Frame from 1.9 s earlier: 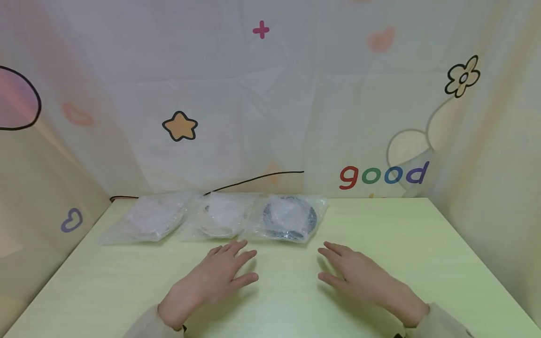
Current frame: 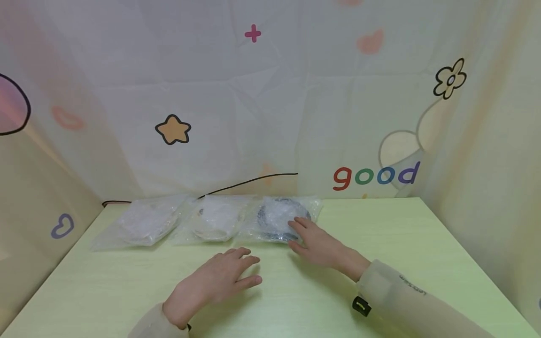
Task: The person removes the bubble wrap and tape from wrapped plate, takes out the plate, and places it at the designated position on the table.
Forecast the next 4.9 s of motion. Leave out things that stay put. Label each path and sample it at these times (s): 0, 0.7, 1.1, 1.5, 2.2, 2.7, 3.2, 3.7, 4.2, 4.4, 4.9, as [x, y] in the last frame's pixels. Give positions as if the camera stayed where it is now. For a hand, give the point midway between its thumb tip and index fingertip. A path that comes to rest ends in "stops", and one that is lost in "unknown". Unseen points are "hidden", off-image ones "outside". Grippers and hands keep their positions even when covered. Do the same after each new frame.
blue patterned plate: [284, 220] [284, 223] [285, 226] [284, 233] [283, 242] [282, 248] [280, 254] [279, 257] [280, 260] stops
clear bubble wrap sheet: [281, 220] [281, 223] [284, 227] [283, 234] [282, 245] [279, 253] [279, 261] [278, 265] [280, 267] stops
left hand: [264, 263] [263, 262] [265, 257] [266, 249] [262, 243] [262, 245] [262, 248] [264, 247] [266, 249] [268, 251] [274, 257]
right hand: [292, 228] [293, 234] [295, 237] [298, 242] [298, 250] [298, 254] [298, 258] [297, 259] [298, 262] stops

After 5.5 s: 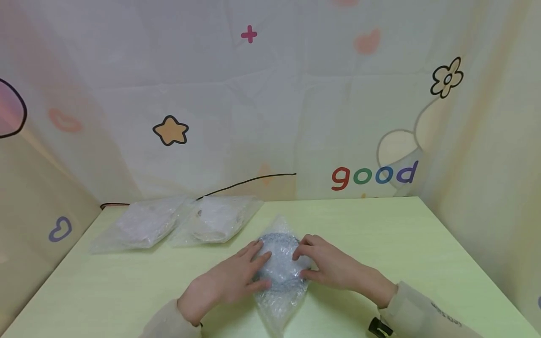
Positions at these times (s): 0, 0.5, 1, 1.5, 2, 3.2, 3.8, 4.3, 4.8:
right hand: [298, 262] [304, 261] [305, 261] [305, 260] [306, 258] [303, 263] [300, 267] [301, 266] [305, 271]

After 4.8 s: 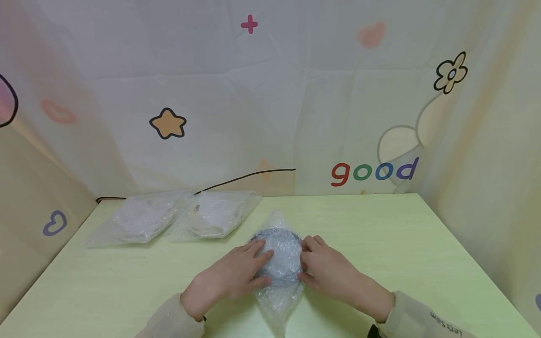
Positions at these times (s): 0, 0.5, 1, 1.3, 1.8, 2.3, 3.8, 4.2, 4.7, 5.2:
right hand: [304, 267] [305, 268] [305, 271] [305, 271] [306, 269] [306, 270] [301, 264] [297, 260] stops

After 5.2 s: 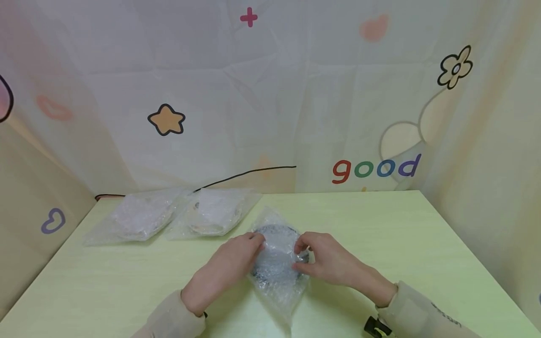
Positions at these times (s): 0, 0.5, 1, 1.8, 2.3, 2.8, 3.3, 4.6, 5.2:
clear bubble wrap sheet: [278, 263] [277, 263] [275, 262] [272, 262] [269, 261] [267, 260] [268, 261] [272, 264] [270, 265]
left hand: [267, 241] [261, 235] [260, 227] [247, 221] [236, 210] [229, 211] [231, 211] [271, 236] [263, 245]

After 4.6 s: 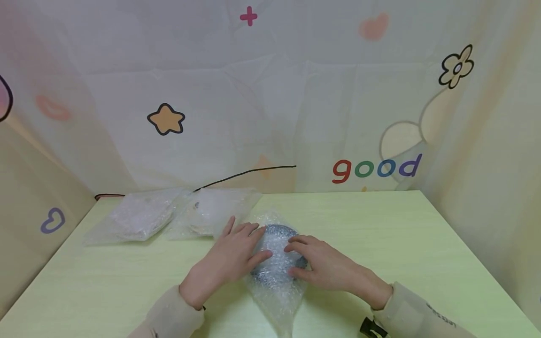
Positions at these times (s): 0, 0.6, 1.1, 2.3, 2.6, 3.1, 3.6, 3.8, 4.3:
clear bubble wrap sheet: [271, 264] [269, 266] [267, 269] [264, 270] [263, 271] [261, 271] [260, 271] stops
left hand: [271, 237] [262, 245] [263, 249] [261, 261] [257, 266] [248, 271] [241, 274] [237, 277] [233, 279]

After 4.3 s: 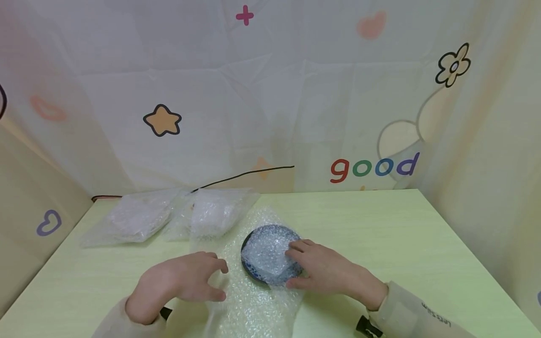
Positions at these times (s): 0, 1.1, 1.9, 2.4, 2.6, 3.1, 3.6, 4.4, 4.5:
left hand: [232, 280] [232, 276] [232, 271] stops
right hand: [289, 261] [289, 260] [287, 252] [290, 246] [291, 241] [292, 226] [299, 213] [309, 217] [310, 218]

